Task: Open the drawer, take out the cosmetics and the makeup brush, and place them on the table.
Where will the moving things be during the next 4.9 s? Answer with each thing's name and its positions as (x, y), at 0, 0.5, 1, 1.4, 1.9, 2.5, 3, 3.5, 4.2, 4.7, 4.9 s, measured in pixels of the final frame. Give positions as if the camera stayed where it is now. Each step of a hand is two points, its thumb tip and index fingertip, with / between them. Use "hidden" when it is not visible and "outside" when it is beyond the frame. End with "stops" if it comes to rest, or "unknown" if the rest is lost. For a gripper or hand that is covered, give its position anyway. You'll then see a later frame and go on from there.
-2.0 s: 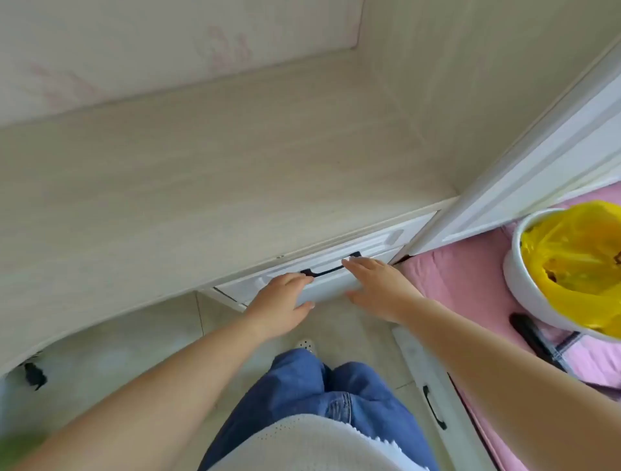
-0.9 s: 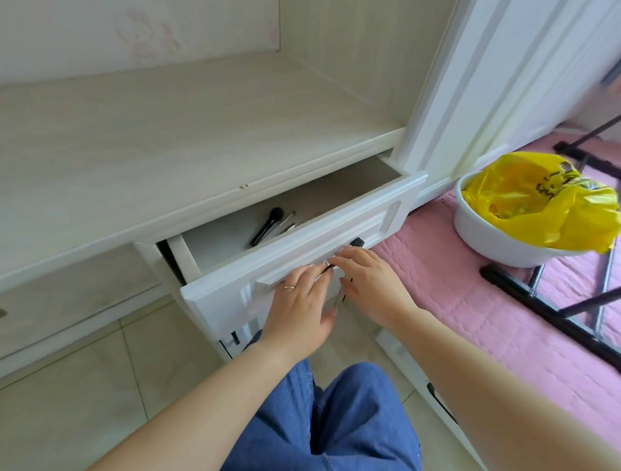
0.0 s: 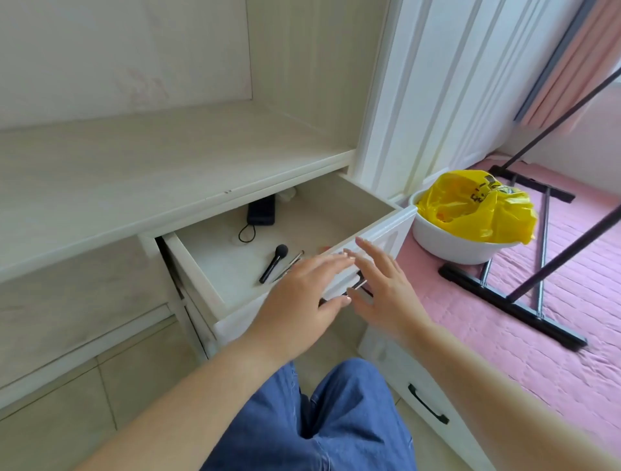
white drawer with black handle: (296, 253) (294, 261) (304, 273) stops
light blue cosmetic bottle: hidden (317, 276) (317, 276) (317, 276) (317, 276) (321, 270) (258, 204) outside outside outside outside
pink lip gloss tube: hidden hidden (346, 264) (346, 264) (346, 264) (342, 262) (298, 188) (36, 101) outside outside outside
left hand: (348, 294)/(352, 252) (292, 288)/(305, 279) (321, 316)/(321, 285) (317, 278)/(316, 263) (329, 288)/(317, 284) (324, 291)/(312, 287) (275, 212)/(268, 198) outside outside outside outside
right hand: (351, 288)/(346, 251) (320, 286)/(318, 254) (341, 299)/(343, 278) (357, 257)/(349, 249) (345, 262)/(341, 252) (349, 261)/(356, 264) (300, 201)/(300, 199) (68, 119)/(65, 119) outside outside outside

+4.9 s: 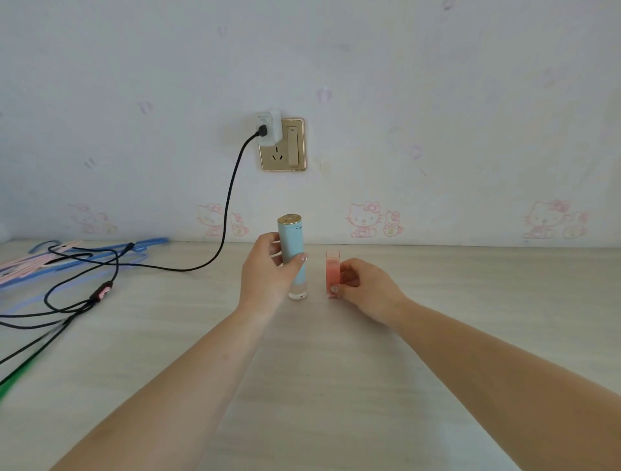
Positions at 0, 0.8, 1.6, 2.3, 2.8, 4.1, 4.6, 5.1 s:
black makeup brush: outside outside outside outside outside (482, 311) (397, 281) (385, 280)
thin pink eye brush: hidden hidden hidden outside hidden (525, 347) (430, 296) (420, 303)
left hand: (304, 254)/(286, 235) (478, 344)/(476, 304) unknown
right hand: (332, 289)/(331, 272) (572, 341)/(587, 325) unknown

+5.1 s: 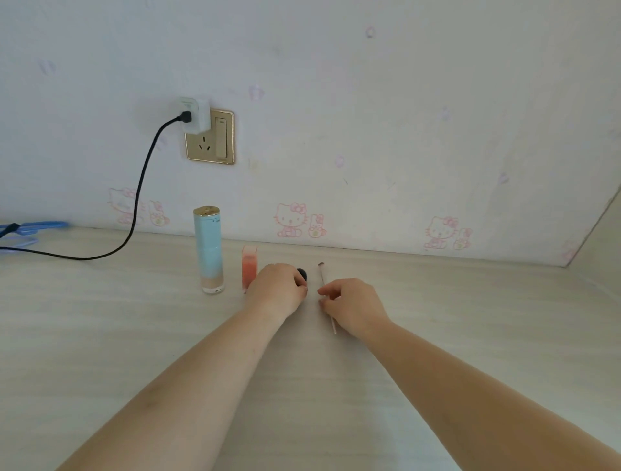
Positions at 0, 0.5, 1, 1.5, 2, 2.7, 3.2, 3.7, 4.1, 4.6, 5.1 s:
thin pink eye brush: (327, 298) (329, 300) (323, 292) (317, 285) stops
silver cosmetic pen: outside outside outside outside outside outside outside outside (451, 353) (366, 292) (369, 287)
yellowish eyebrow pencil: hidden hidden hidden hidden hidden hidden outside hidden (616, 424) (416, 302) (410, 304)
left hand: (300, 281)/(307, 285) (308, 284)/(303, 276) (410, 314)/(412, 301) outside outside outside outside outside (449, 369)/(453, 363) (375, 301)/(377, 292) (380, 296)/(378, 292)
right hand: (325, 296)/(319, 287) (322, 292)/(320, 284) (436, 324)/(431, 311) outside outside outside outside outside (558, 400)/(556, 386) (401, 302)/(397, 295) (401, 303)/(394, 299)

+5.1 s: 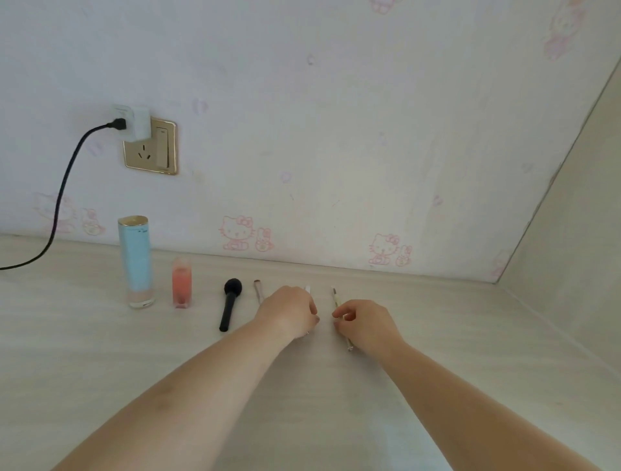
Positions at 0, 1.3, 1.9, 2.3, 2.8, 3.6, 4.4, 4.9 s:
yellowish eyebrow pencil: (342, 319) (329, 308) stops
left hand: (317, 310)/(316, 306) outside unknown
right hand: (338, 318)/(331, 313) outside unknown

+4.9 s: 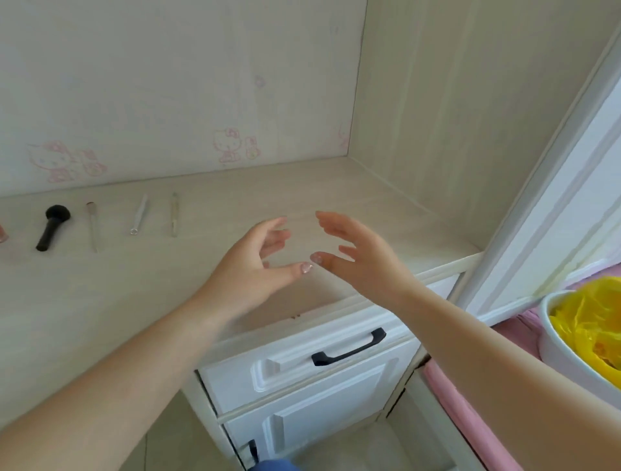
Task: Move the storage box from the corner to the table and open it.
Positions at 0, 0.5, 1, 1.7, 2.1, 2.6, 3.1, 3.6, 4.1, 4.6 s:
left hand: (314, 269)/(292, 217) (250, 159)/(233, 136) (168, 33)/outside unknown
right hand: (309, 256)/(313, 212) (270, 163)/(266, 136) (193, 54)/(167, 10) unknown

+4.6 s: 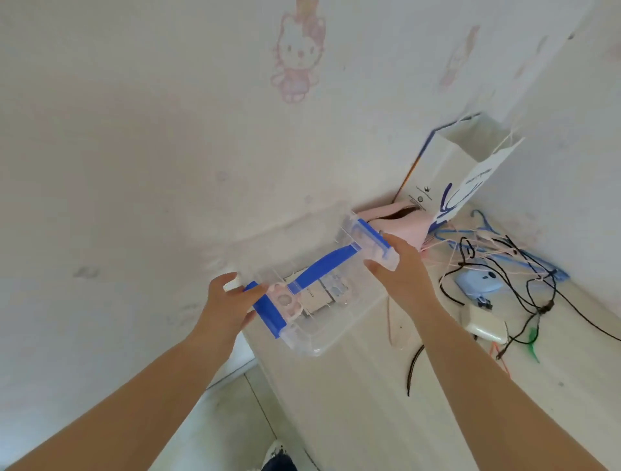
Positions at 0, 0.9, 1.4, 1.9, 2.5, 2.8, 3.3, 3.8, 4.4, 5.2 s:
clear storage box with blue handle: (312, 282) (314, 294) (312, 396) outside hidden hidden hidden hidden hidden outside
left hand: (267, 283)/(243, 272) (251, 273)/(258, 280) (223, 335)/(240, 339) outside unknown
right hand: (365, 258)/(374, 235) (371, 257)/(376, 251) (416, 437)/(420, 430) outside unknown

